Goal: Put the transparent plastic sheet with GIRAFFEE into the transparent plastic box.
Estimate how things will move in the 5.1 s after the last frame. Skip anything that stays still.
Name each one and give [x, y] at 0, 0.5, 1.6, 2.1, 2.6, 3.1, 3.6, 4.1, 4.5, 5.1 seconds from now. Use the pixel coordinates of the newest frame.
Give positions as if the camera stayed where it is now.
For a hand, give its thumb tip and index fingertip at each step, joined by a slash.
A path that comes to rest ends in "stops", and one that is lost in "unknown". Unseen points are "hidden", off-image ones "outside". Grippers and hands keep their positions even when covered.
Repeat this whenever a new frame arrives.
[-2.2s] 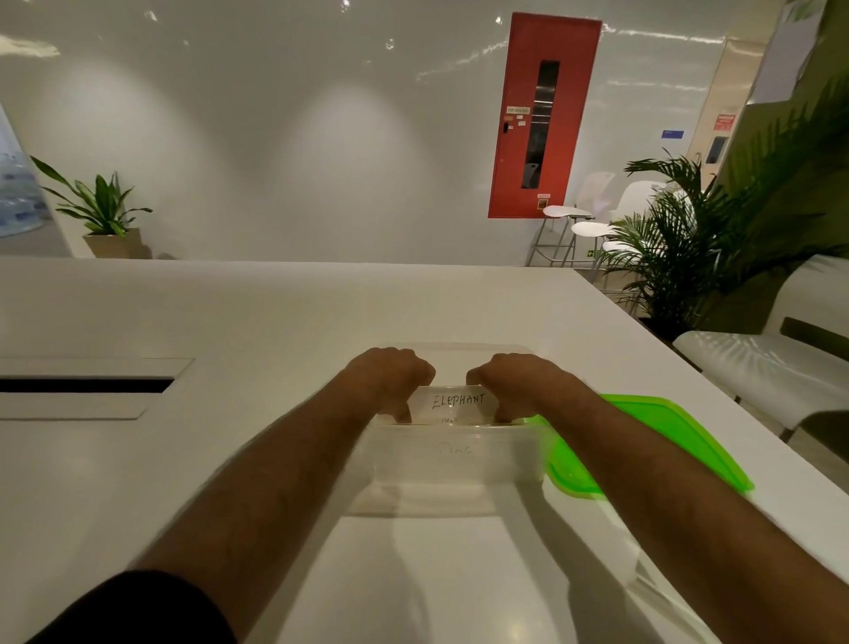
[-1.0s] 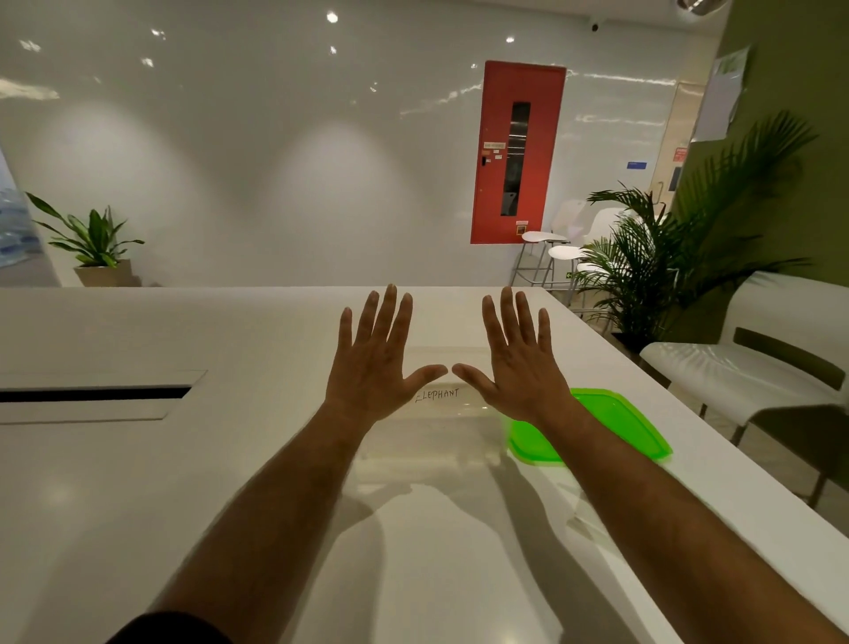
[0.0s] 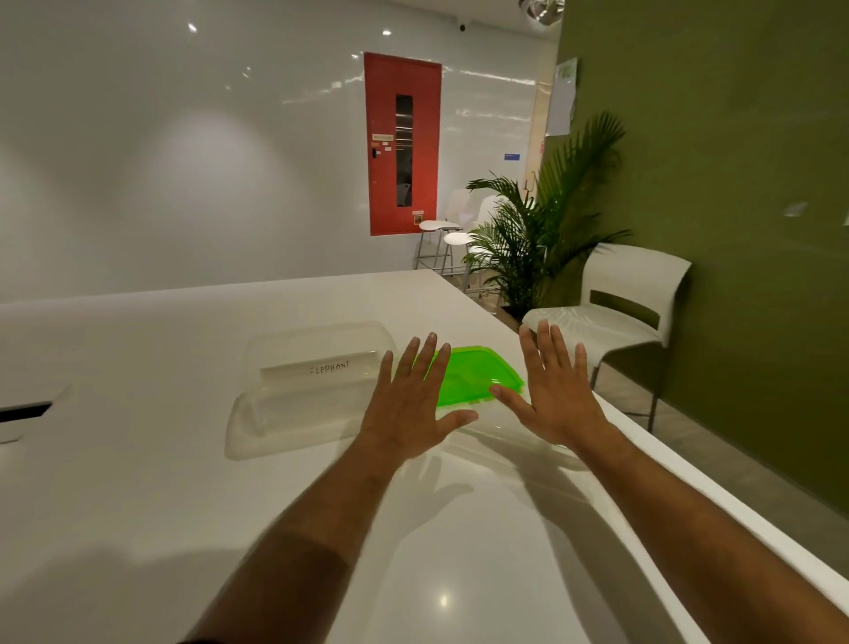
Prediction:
clear plastic sheet labeled GIRAFFEE: [511, 441] [516, 449] [522, 465] [490, 468] [484, 400] [467, 412] [427, 419] [382, 396] [350, 351] [331, 352]
left hand: [473, 410]/[443, 345] [490, 447]/[486, 405] [480, 478]/[487, 429] [459, 453]/[473, 402] [518, 490]/[479, 400] [454, 451]/[437, 404] [380, 458]/[390, 414] [327, 429]/[341, 376] [299, 375]/[305, 330] [286, 373]/[297, 344]
right hand: [497, 383]/[527, 328] [534, 450]/[532, 442] [519, 458]/[515, 440] [476, 442]/[481, 440] [471, 383]/[477, 391] [471, 375]/[493, 383] [473, 417]/[473, 376] [427, 409]/[430, 370] [391, 360]/[393, 322] [374, 355]/[372, 334]

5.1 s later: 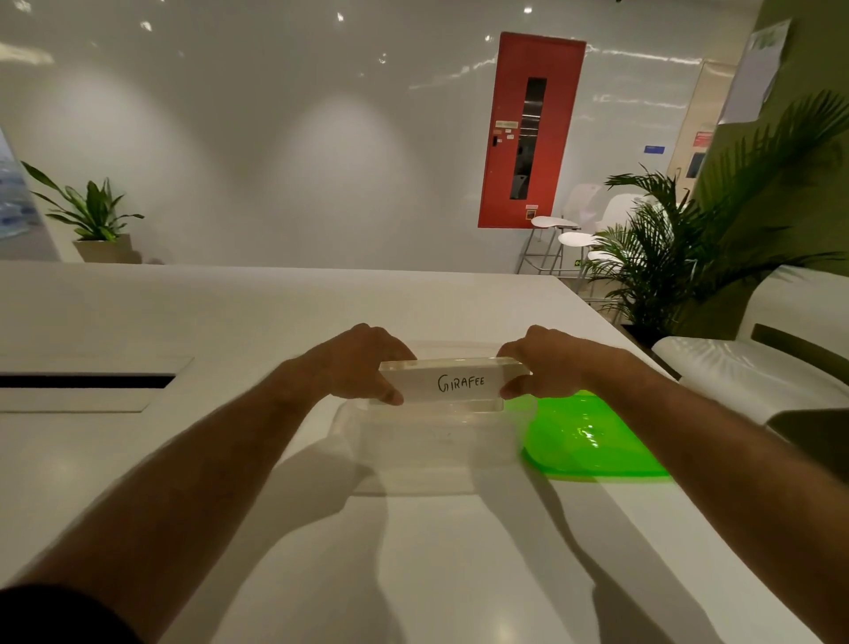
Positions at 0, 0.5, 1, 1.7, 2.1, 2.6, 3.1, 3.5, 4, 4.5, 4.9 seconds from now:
clear plastic sheet labeled GIRAFFEE: [452, 382] [446, 413] [445, 430] [444, 433] [444, 433] [444, 433] [444, 438] [446, 469] [441, 550] [419, 616] [404, 640]
transparent plastic box: [440, 420] [440, 420] [440, 420] [440, 420] [441, 413] [442, 412] [441, 416] [444, 444] [437, 516] [415, 571] [401, 588]
left hand: [398, 400]/[414, 364] [393, 432]/[406, 400] [386, 400]/[396, 409] [404, 408]/[409, 380] [364, 344]/[378, 348] [349, 358]/[382, 363] [339, 358]/[368, 362] [326, 372]/[367, 375] [290, 432]/[335, 446] [256, 486]/[312, 507] [237, 507]/[301, 529]
right hand: [503, 395]/[501, 364] [500, 406]/[498, 401] [496, 411]/[488, 408] [472, 381]/[478, 360] [528, 353]/[497, 368] [528, 368]/[506, 371] [534, 368]/[510, 370] [552, 384]/[522, 386] [565, 443]/[527, 437] [559, 490]/[520, 474] [544, 508]/[508, 493]

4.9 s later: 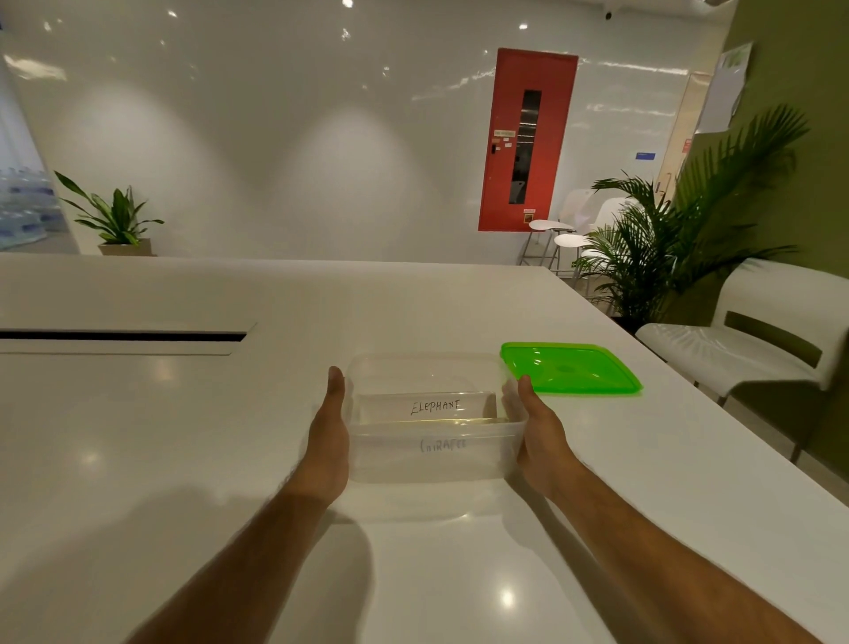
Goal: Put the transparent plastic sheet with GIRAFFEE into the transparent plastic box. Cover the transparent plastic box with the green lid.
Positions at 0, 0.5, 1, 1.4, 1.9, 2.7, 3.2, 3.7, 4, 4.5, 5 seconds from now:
green plastic lid: [570, 368] [570, 368] [570, 368] [570, 368] [570, 368] [588, 363] [624, 345] [572, 350] [505, 358] [475, 362] [466, 329]
left hand: [338, 371]/[376, 382] [336, 346]/[366, 350] [486, 270]/[465, 272] [585, 289]/[559, 304] [571, 334]/[529, 348] [576, 327]/[519, 338] [586, 310]/[542, 295] [497, 309]/[485, 297] [433, 315]/[425, 307] [403, 317]/[398, 312] [426, 323]/[407, 317]
right hand: [519, 377]/[498, 378] [536, 366]/[501, 378] [626, 325]/[604, 330] [694, 325]/[670, 331] [669, 343]/[653, 354] [646, 392]/[649, 371] [704, 320]/[705, 308] [635, 297]/[631, 294] [566, 307]/[566, 308] [528, 309]/[525, 307] [535, 306]/[536, 309]

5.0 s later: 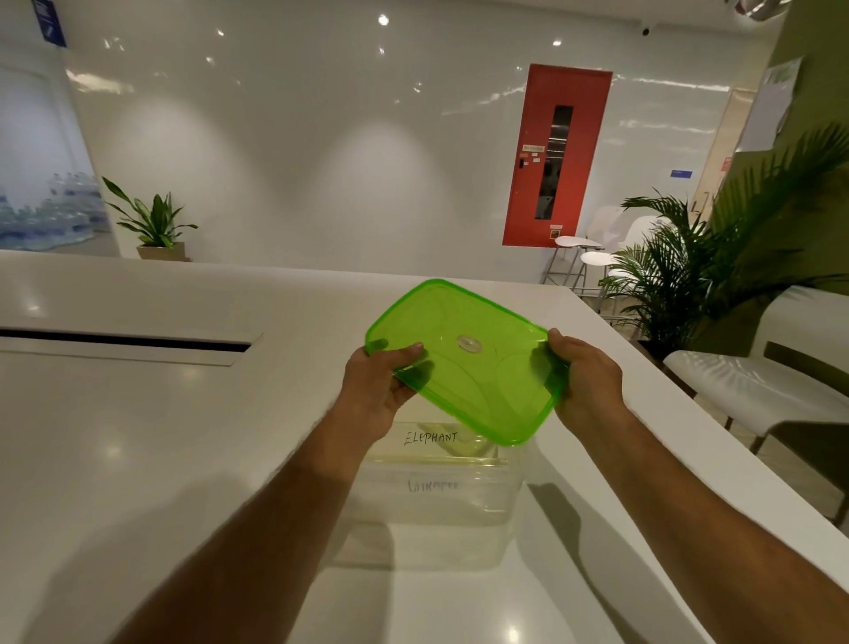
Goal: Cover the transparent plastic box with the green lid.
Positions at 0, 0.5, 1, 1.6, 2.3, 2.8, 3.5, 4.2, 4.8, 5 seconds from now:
transparent plastic box: [424, 462] [424, 462] [424, 462] [424, 462] [424, 462] [424, 462] [424, 462] [422, 480] stops
green plastic lid: [468, 356] [459, 336] [458, 389] [429, 384] [425, 413] [427, 418] stops
left hand: [423, 350]/[405, 340] [448, 363]/[423, 348] [398, 347]/[394, 354] [345, 300]/[351, 316] [351, 326]/[358, 333] [374, 341]/[362, 344] [375, 393]/[352, 377] [359, 413]/[326, 461] [358, 446]/[323, 464] [356, 443]/[324, 464]
right hand: [544, 336]/[546, 338] [526, 351]/[535, 344] [530, 345]/[523, 348] [511, 365]/[512, 360] [501, 392]/[508, 389] [503, 398]/[510, 395] [496, 406]/[502, 433] [498, 412]/[502, 449] [499, 418]/[498, 435] [501, 418]/[500, 434]

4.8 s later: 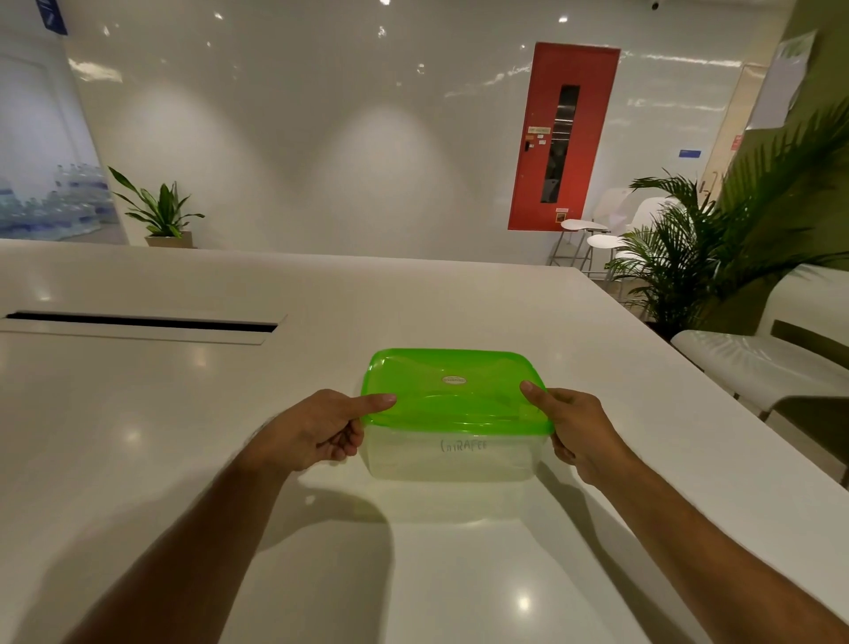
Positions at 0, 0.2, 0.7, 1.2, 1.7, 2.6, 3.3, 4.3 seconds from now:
left hand: [399, 406]/[365, 425] [398, 403]/[366, 424] [395, 407]/[360, 422] [377, 350]/[376, 391] [390, 340]/[381, 361] [391, 344]/[372, 363] [446, 374]/[431, 347] [452, 364]/[433, 335]
right hand: [524, 382]/[522, 399] [526, 383]/[523, 398] [526, 382]/[522, 397] [527, 354]/[535, 392] [505, 347]/[507, 364] [506, 344]/[524, 355] [455, 379]/[465, 351] [462, 363]/[472, 340]

